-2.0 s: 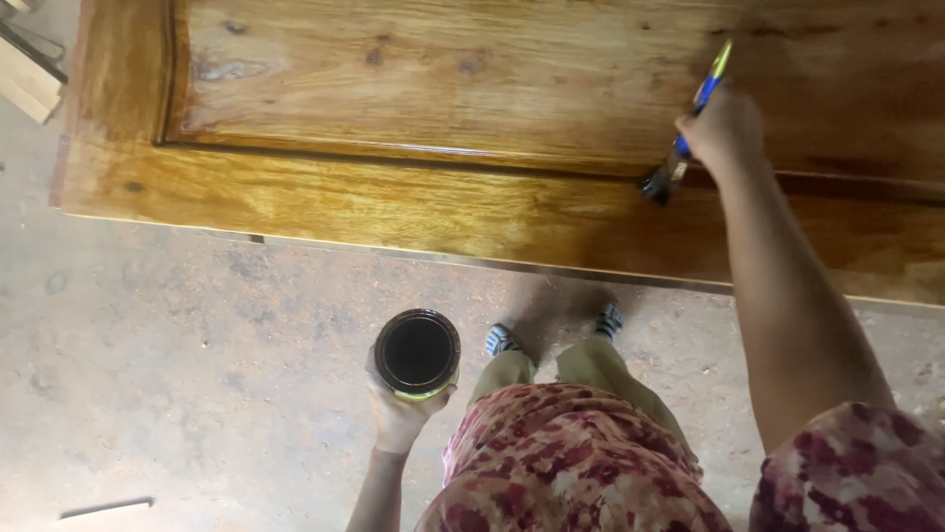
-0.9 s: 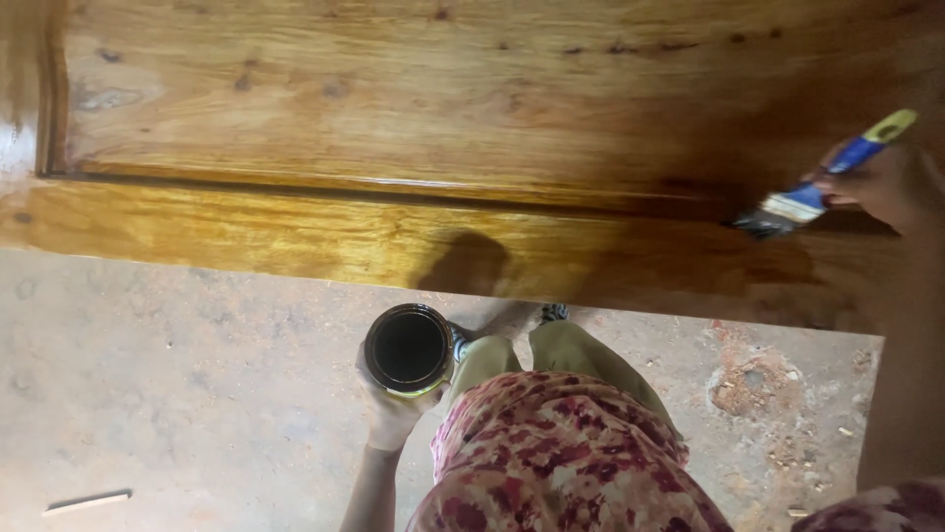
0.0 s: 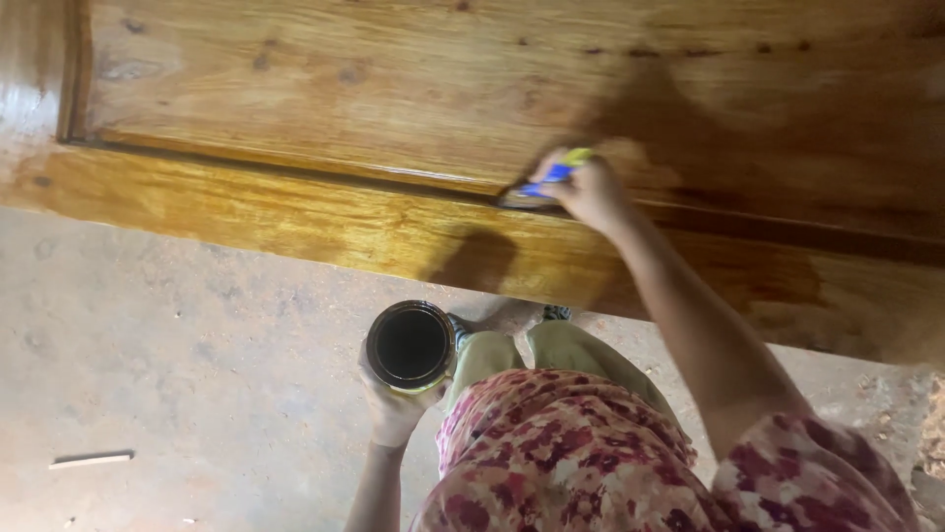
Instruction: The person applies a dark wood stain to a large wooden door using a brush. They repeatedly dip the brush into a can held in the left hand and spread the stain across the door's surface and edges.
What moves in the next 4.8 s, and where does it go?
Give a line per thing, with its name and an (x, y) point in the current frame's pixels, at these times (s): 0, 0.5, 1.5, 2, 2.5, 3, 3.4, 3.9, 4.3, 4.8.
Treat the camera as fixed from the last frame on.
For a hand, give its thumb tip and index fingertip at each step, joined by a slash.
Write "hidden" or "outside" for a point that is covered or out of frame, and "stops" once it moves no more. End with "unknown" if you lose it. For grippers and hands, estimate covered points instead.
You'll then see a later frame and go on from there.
open can of wood stain: (411, 347) (425, 346) (415, 365) (407, 382) (407, 389) (406, 384) (407, 394) (451, 399) (529, 424) (569, 437)
blue and yellow paintbrush: (546, 180) (842, 245) (849, 290) (591, 241) (786, 293) (657, 298) (557, 288) (883, 364) (819, 306) (907, 319)
left hand: (450, 381)/(376, 333) (463, 383)/(394, 327) (448, 401)/(387, 341) (441, 421)/(377, 359) (440, 430)/(374, 363) (438, 420)/(381, 359) (438, 432)/(391, 370) (486, 439)/(433, 378) (559, 460)/(505, 398) (604, 476)/(543, 411)
right hand: (541, 185)/(540, 180) (836, 261)/(831, 253) (865, 291)/(898, 288) (591, 235)/(601, 230) (790, 289)/(822, 287) (628, 306)/(638, 299) (545, 286)/(551, 283) (894, 358)/(917, 362) (818, 324)/(800, 313) (921, 310)/(926, 311)

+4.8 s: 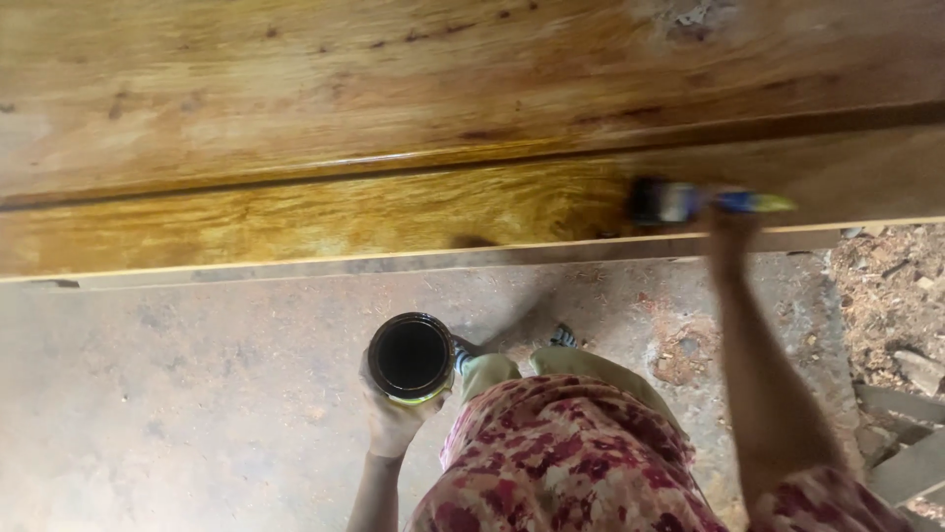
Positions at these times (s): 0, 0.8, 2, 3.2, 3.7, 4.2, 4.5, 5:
open can of wood stain: (411, 359) (473, 313) (452, 291) (341, 386) (314, 367) (334, 344) (341, 338) (331, 340)
blue and yellow paintbrush: (706, 202) (556, 197) (469, 236) (352, 216) (275, 217) (461, 212) (414, 218) (714, 210)
left hand: (451, 389)/(382, 340) (507, 345)/(432, 302) (485, 318)/(401, 285) (378, 399)/(298, 394) (350, 386)/(269, 373) (357, 369)/(290, 336) (366, 365)/(303, 322) (357, 373)/(295, 322)
right hand: (710, 191)/(718, 192) (543, 192)/(550, 198) (462, 246)/(466, 235) (349, 225)/(345, 218) (277, 224)/(274, 218) (455, 216)/(455, 210) (419, 215)/(427, 207) (721, 205)/(721, 203)

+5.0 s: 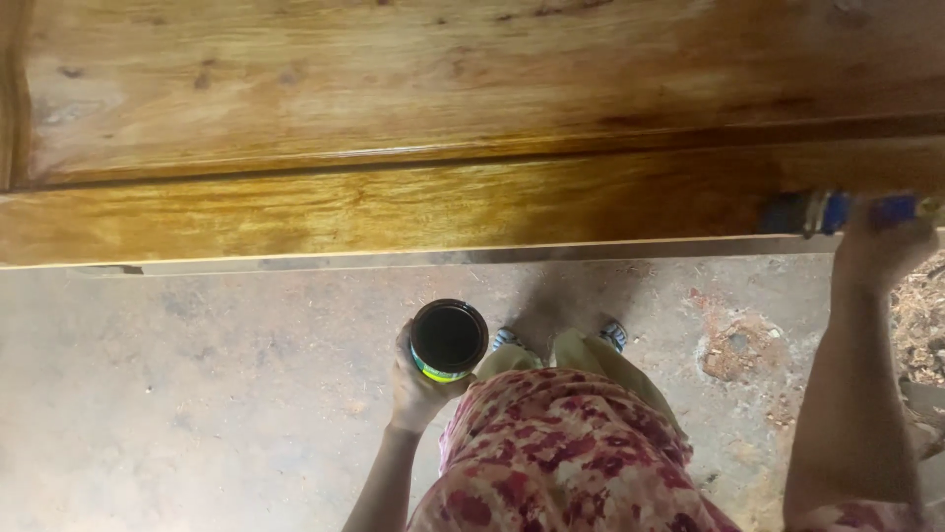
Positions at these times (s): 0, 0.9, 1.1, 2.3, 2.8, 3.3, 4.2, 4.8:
open can of wood stain: (447, 340) (420, 349) (418, 348) (588, 307) (686, 309) (752, 314) (784, 240) (801, 207)
blue and yellow paintbrush: (852, 211) (610, 124) (595, 110) (643, 267) (704, 306) (774, 315) (873, 230) outside
left hand: (474, 375)/(412, 321) (451, 380)/(380, 337) (449, 378)/(378, 335) (609, 338)/(576, 273) (716, 352)/(681, 279) (773, 357)/(733, 281) (782, 288)/(756, 199) (789, 249)/(779, 161)
right hand: (861, 207)/(861, 205) (601, 122)/(603, 116) (585, 115)/(586, 106) (646, 263)/(645, 264) (693, 317)/(700, 298) (760, 328)/(766, 310) (902, 217)/(893, 213) (942, 182)/outside

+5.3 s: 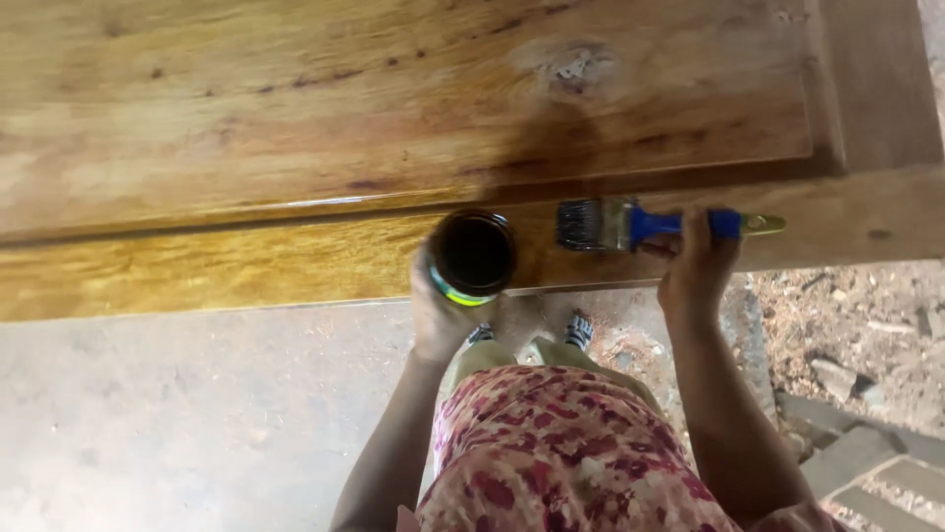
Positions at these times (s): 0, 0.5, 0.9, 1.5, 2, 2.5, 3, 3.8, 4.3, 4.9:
open can of wood stain: (471, 257) (405, 282) (375, 305) (325, 312) (273, 315) (261, 320) (242, 336) (235, 331) (272, 334) (304, 371)
blue and yellow paintbrush: (657, 225) (614, 249) (792, 253) (514, 240) (777, 196) (474, 184) (576, 161) (407, 217) (720, 174) (439, 230)
left hand: (504, 289)/(423, 244) (456, 304)/(365, 272) (413, 325)/(333, 321) (377, 331)/(284, 301) (327, 332)/(232, 310) (315, 334)/(213, 315) (294, 344)/(198, 339) (290, 342)/(188, 331) (326, 342)/(227, 337) (358, 371)/(255, 380)
right hand: (694, 212)/(695, 212) (629, 238)/(643, 235) (829, 245)/(841, 239) (510, 247)/(519, 238) (783, 178)/(795, 183) (470, 187)/(473, 168) (567, 154)/(579, 150) (419, 233)/(411, 230) (732, 188)/(724, 177) (434, 242)/(433, 234)

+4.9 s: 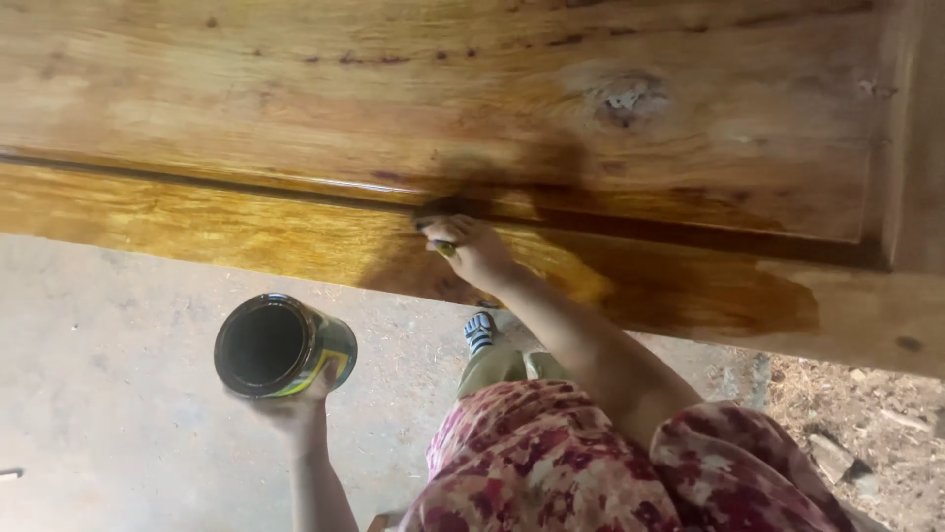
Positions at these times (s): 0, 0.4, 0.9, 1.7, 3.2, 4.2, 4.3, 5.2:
open can of wood stain: (282, 347) (314, 346) (361, 372) (405, 407) (315, 382) (237, 405) (242, 396) (296, 361)
blue and yellow paintbrush: (443, 233) (705, 222) (867, 217) (819, 231) (693, 250) (347, 206) (371, 205) (750, 341)
left hand: (334, 358)/(233, 346) (370, 360)/(274, 341) (408, 384)/(313, 368) (451, 421)/(365, 404) (359, 402)/(281, 374) (282, 419)/(204, 398) (285, 414)/(215, 385) (332, 394)/(269, 342)
right hand: (437, 244)/(437, 237) (715, 213)/(708, 214) (871, 206)/(868, 214) (827, 225)/(840, 217) (689, 232)/(697, 242) (345, 198)/(361, 206) (370, 199)/(382, 204) (755, 332)/(773, 329)

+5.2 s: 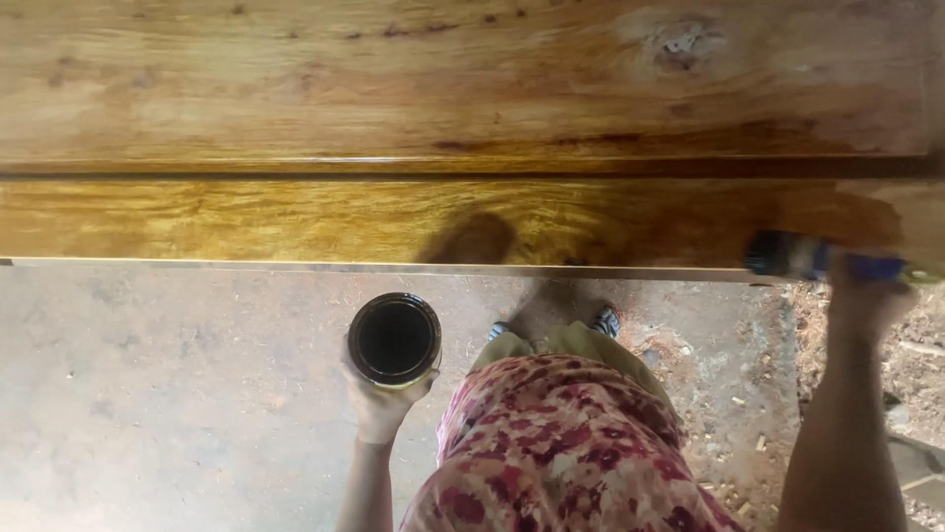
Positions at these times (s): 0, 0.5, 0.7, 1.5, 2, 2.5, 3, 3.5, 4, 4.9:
open can of wood stain: (394, 340) (390, 344) (404, 336) (443, 331) (550, 333) (609, 329) (623, 341) (628, 337) (641, 329) (730, 310)
blue and yellow paintbrush: (836, 263) (606, 195) (570, 167) (668, 146) (845, 166) (796, 213) (938, 234) (860, 248) (797, 274) (741, 302)
left hand: (437, 369)/(362, 324) (432, 375)/(356, 327) (444, 371)/(370, 318) (484, 366)/(406, 317) (593, 363)/(515, 314) (649, 364)/(571, 313) (661, 373)/(592, 325) (667, 371)/(594, 319) (674, 364)/(607, 310) (751, 349)/(707, 285)
right hand: (840, 253)/(859, 247) (596, 187)/(601, 185) (567, 169)/(571, 161) (653, 158)/(655, 148) (843, 165)/(848, 155) (811, 203)/(802, 210) (937, 220)/outside (863, 241)/(872, 246) (786, 287)/(787, 280) (730, 318)/(728, 299)

